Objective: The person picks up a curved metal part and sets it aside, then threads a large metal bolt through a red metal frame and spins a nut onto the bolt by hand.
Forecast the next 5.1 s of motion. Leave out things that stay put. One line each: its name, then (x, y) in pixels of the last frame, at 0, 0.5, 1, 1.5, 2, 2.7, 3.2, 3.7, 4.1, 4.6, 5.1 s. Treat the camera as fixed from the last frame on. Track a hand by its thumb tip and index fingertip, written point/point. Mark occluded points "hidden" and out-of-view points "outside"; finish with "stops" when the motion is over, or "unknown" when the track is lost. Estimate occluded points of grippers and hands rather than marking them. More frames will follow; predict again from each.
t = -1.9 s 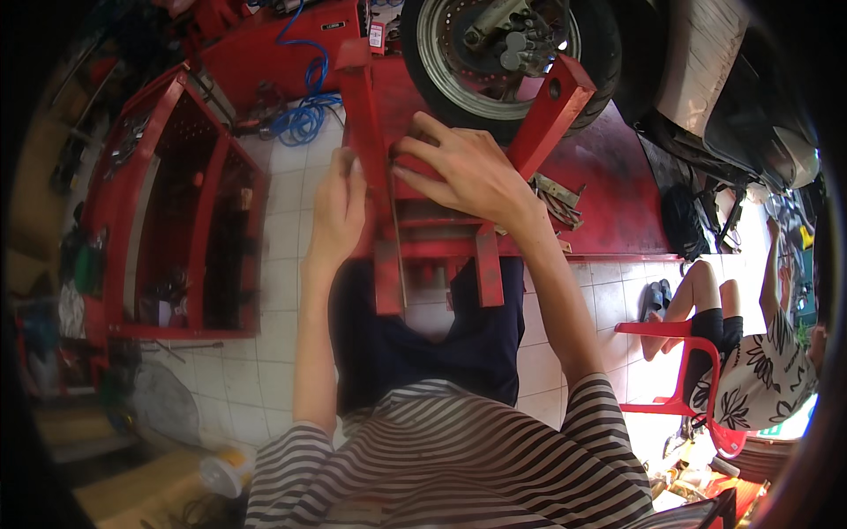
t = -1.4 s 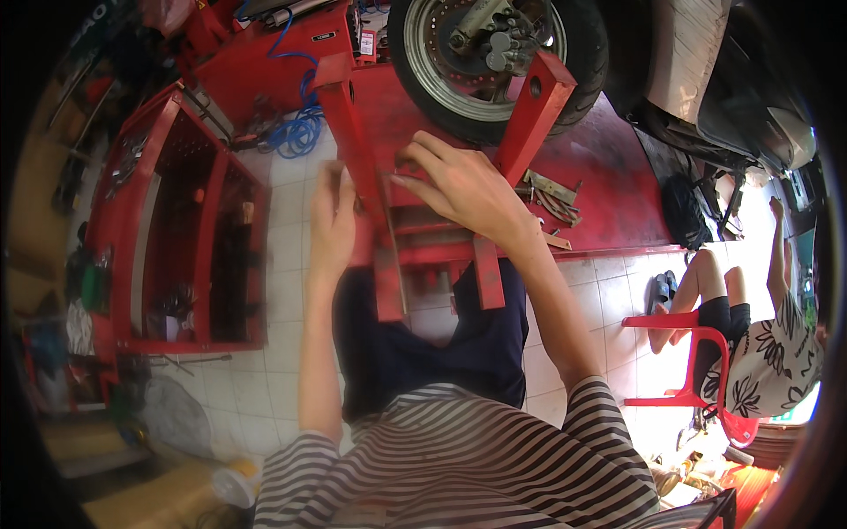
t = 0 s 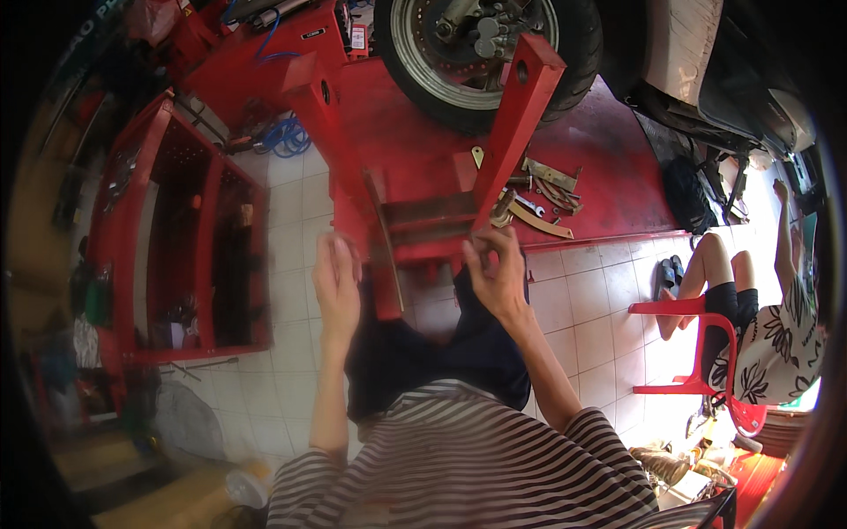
curved brass-colored metal strip: (390, 254) (388, 242) (390, 237) (398, 229) (380, 165) (367, 111) (441, 159) (546, 251) (581, 260) (595, 235) (591, 264)
small silver bolt: hidden hidden hidden hidden (330, 212) (276, 207) (330, 207) (451, 272) (500, 269) (515, 244) (533, 260)
left hand: (339, 241)/(352, 245) (336, 171)/(345, 176) (337, 175)/(343, 172) (328, 169)/(340, 177) (300, 195)/(335, 207) (249, 193)/(278, 207) (299, 181)/(342, 202) (430, 246)/(445, 272) (486, 245)/(487, 265) (508, 245)/(510, 255) (520, 256)/(525, 268)
right hand: (469, 247)/(482, 232) (369, 173)/(377, 164) (371, 174)/(379, 166) (372, 152)/(381, 135) (413, 81)/(435, 76) (500, 47)/(487, 41) (629, 130)/(578, 118) (657, 253)/(634, 246) (671, 279)/(651, 270) (659, 278)/(644, 271) (653, 289)/(642, 283)

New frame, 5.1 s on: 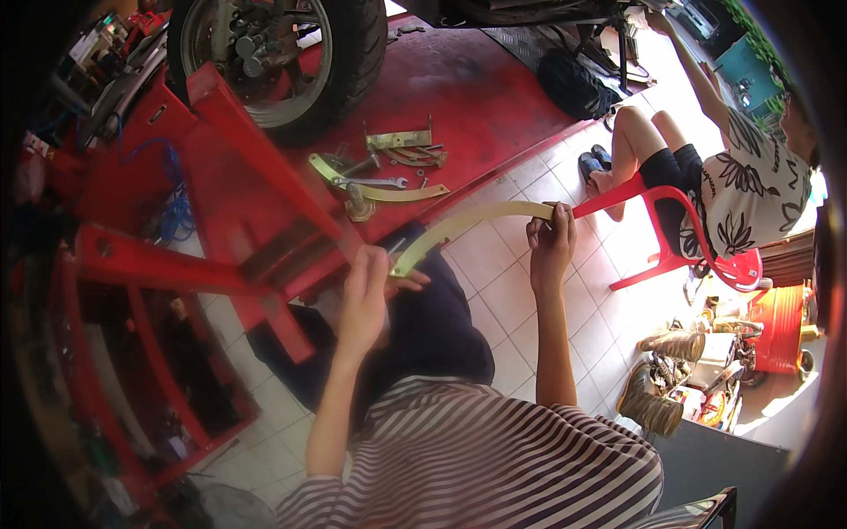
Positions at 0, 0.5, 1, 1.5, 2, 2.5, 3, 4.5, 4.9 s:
red metal U-shaped frame: (285, 251) (285, 251) (285, 251) (285, 251) (285, 251) (285, 251) (285, 251) (260, 268) (265, 267)
curved brass-colored metal strip: (466, 218) (443, 142) (439, 144) (431, 150) stops
large threaded bolt with disc head: (357, 204) (357, 204) (357, 204) (357, 204) (364, 209) (371, 219) (373, 242) (181, 338) (120, 316)
left hand: (378, 252)/(393, 259) (411, 187)/(399, 183) (414, 230)/(400, 213) (282, 330)/(259, 343) (360, 322)/(336, 327) (377, 321)/(356, 319) (379, 316)/(362, 296) (165, 374)/(193, 339) (102, 364)/(131, 320)
right hand: (561, 206)/(546, 206) (511, 167)/(499, 165) (486, 166)/(505, 162) (414, 218)/(423, 197) (362, 204)/(367, 189) (371, 216)/(376, 206) (394, 260)/(388, 246) (151, 278)/(152, 234) (156, 276)/(161, 237)

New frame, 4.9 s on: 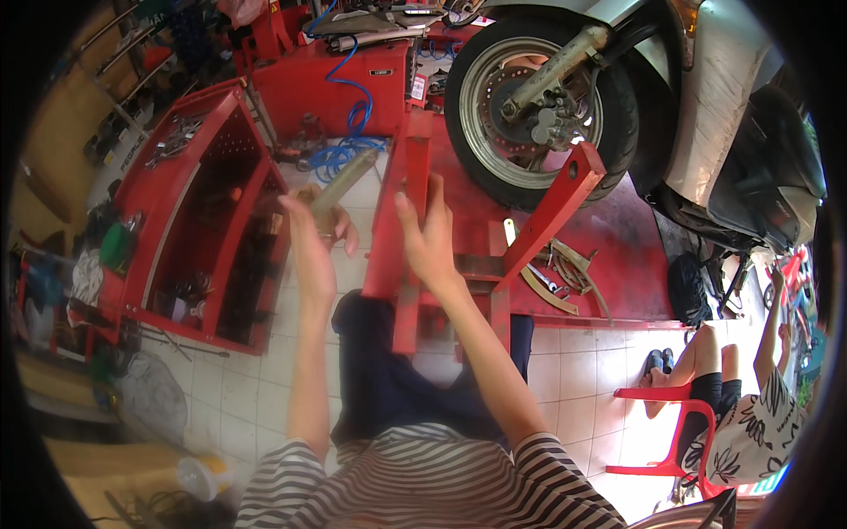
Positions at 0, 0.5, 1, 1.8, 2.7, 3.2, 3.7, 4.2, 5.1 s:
large threaded bolt with disc head: (337, 188) (355, 147) (360, 146) (350, 154) (349, 148) stops
left hand: (277, 197)/(328, 199) (301, 121)/(349, 119) (315, 103)/(343, 109) (314, 168)/(329, 100) (331, 185)/(332, 92) (319, 186)/(325, 109) (320, 157)/(313, 114) (327, 167)/(321, 115) (326, 159)/(326, 116)
right hand: (394, 197)/(412, 177) (389, 195)/(411, 175) (392, 195)/(413, 174) (390, 198)/(410, 175) (387, 200)/(407, 177) (351, 208)/(338, 189) (394, 142)/(373, 129) (398, 165)/(425, 128) (395, 177)/(414, 143)

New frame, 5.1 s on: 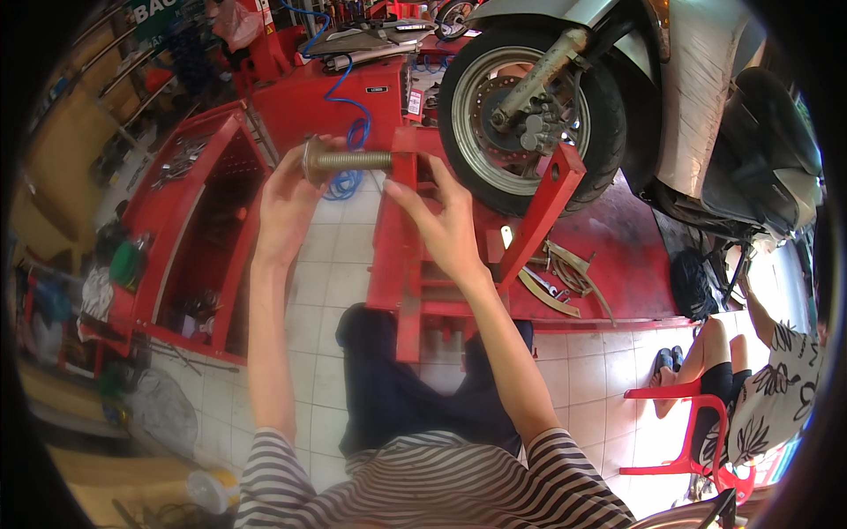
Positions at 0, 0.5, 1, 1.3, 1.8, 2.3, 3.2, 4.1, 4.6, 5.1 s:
large threaded bolt with disc head: (345, 161) (348, 162) (343, 177) (334, 215) (335, 230) (323, 204) (326, 193) stops
left hand: (324, 176)/(323, 135) (317, 181)/(310, 136) (305, 187)/(308, 145) (293, 236)/(292, 185) (296, 264)/(300, 201) (288, 224)/(282, 167) (304, 219)/(289, 169) (262, 167)/(266, 151) (275, 164)/(320, 162) (259, 194)/(275, 157)
right hand: (388, 189)/(406, 157) (394, 185)/(410, 154) (400, 200)/(413, 170) (403, 228)/(405, 192) (392, 236)/(402, 200) (368, 220)/(403, 180) (369, 223)/(386, 210) stops

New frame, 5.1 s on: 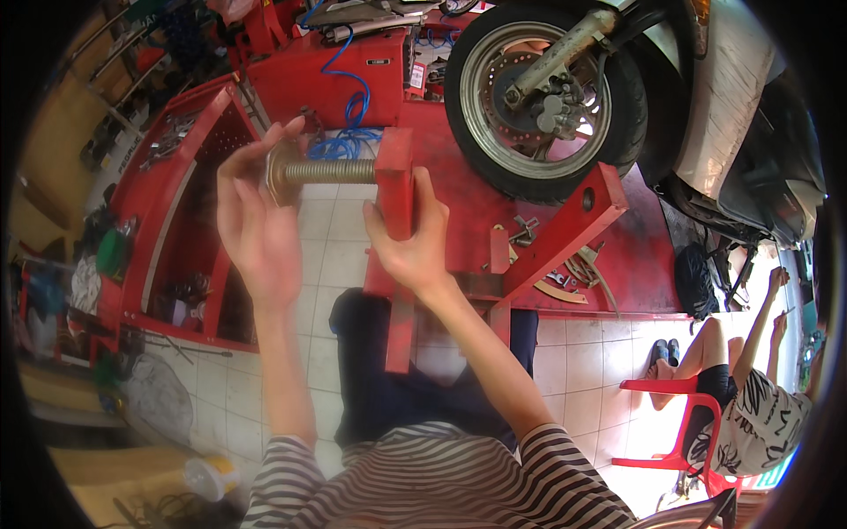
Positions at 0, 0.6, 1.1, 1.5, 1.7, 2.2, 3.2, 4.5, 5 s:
red metal U-shaped frame: (461, 286) (461, 285) (463, 284) (462, 282) (462, 282) (463, 284) (465, 289) (442, 304) (446, 302)
large threaded bolt with disc head: (319, 172) (323, 171) (319, 173) (321, 171) (322, 173) (323, 170) (315, 192) (313, 246) (317, 240)
left hand: (239, 178)/(261, 133) (263, 154)/(281, 122) (210, 190)/(253, 187) (239, 225)/(258, 216) (235, 216)/(254, 191) (184, 201)/(225, 166) (226, 246)/(244, 229) (226, 245)/(257, 210) (233, 243)/(286, 211)
right hand: (369, 205)/(390, 194) (371, 207)/(389, 189) (367, 208)/(387, 186) (366, 208)/(388, 186) (365, 211)/(388, 189) (369, 209)/(389, 190) (362, 222)/(381, 200) (364, 256)/(391, 232) (362, 255)/(388, 230)

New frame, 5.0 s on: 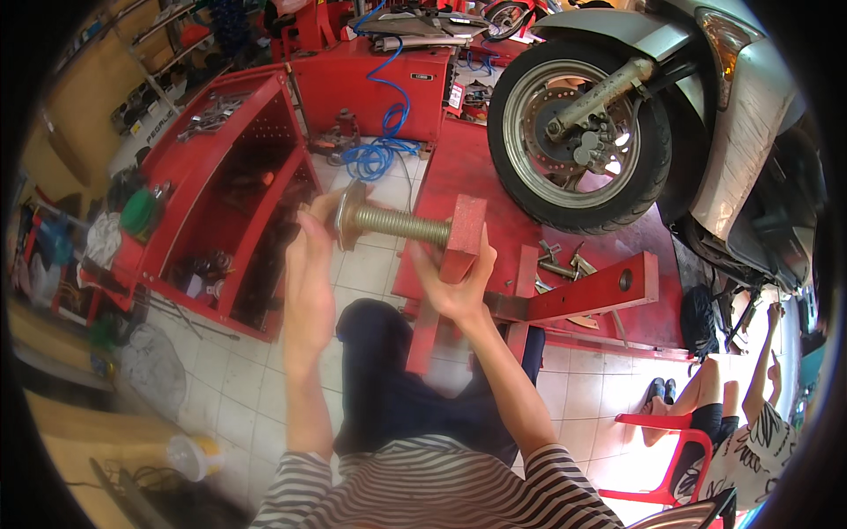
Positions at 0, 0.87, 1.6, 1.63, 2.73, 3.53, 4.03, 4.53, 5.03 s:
red metal U-shaped frame: (484, 303) (486, 302) (486, 303) (486, 302) (491, 310) (493, 313) (495, 318) (493, 318) (485, 315)
large threaded bolt with disc head: (392, 224) (385, 224) (397, 229) (396, 227) (391, 238) (394, 227) (381, 243) (377, 249) (391, 242)
left hand: (314, 209)/(361, 194) (319, 195)/(368, 166) (346, 246)/(343, 196) (346, 253)/(330, 207) (265, 278)/(293, 209) (285, 260)/(301, 213) (304, 244)/(341, 191) (296, 251)/(320, 217) (325, 247)/(333, 214)
right hand: (412, 250)/(441, 230) (408, 255)/(433, 228) (412, 259)/(440, 237) (412, 258)/(440, 236) (408, 255)/(434, 228) (410, 246)/(436, 219) (408, 258)/(433, 237) (404, 262)/(427, 243) (409, 259)/(433, 236)

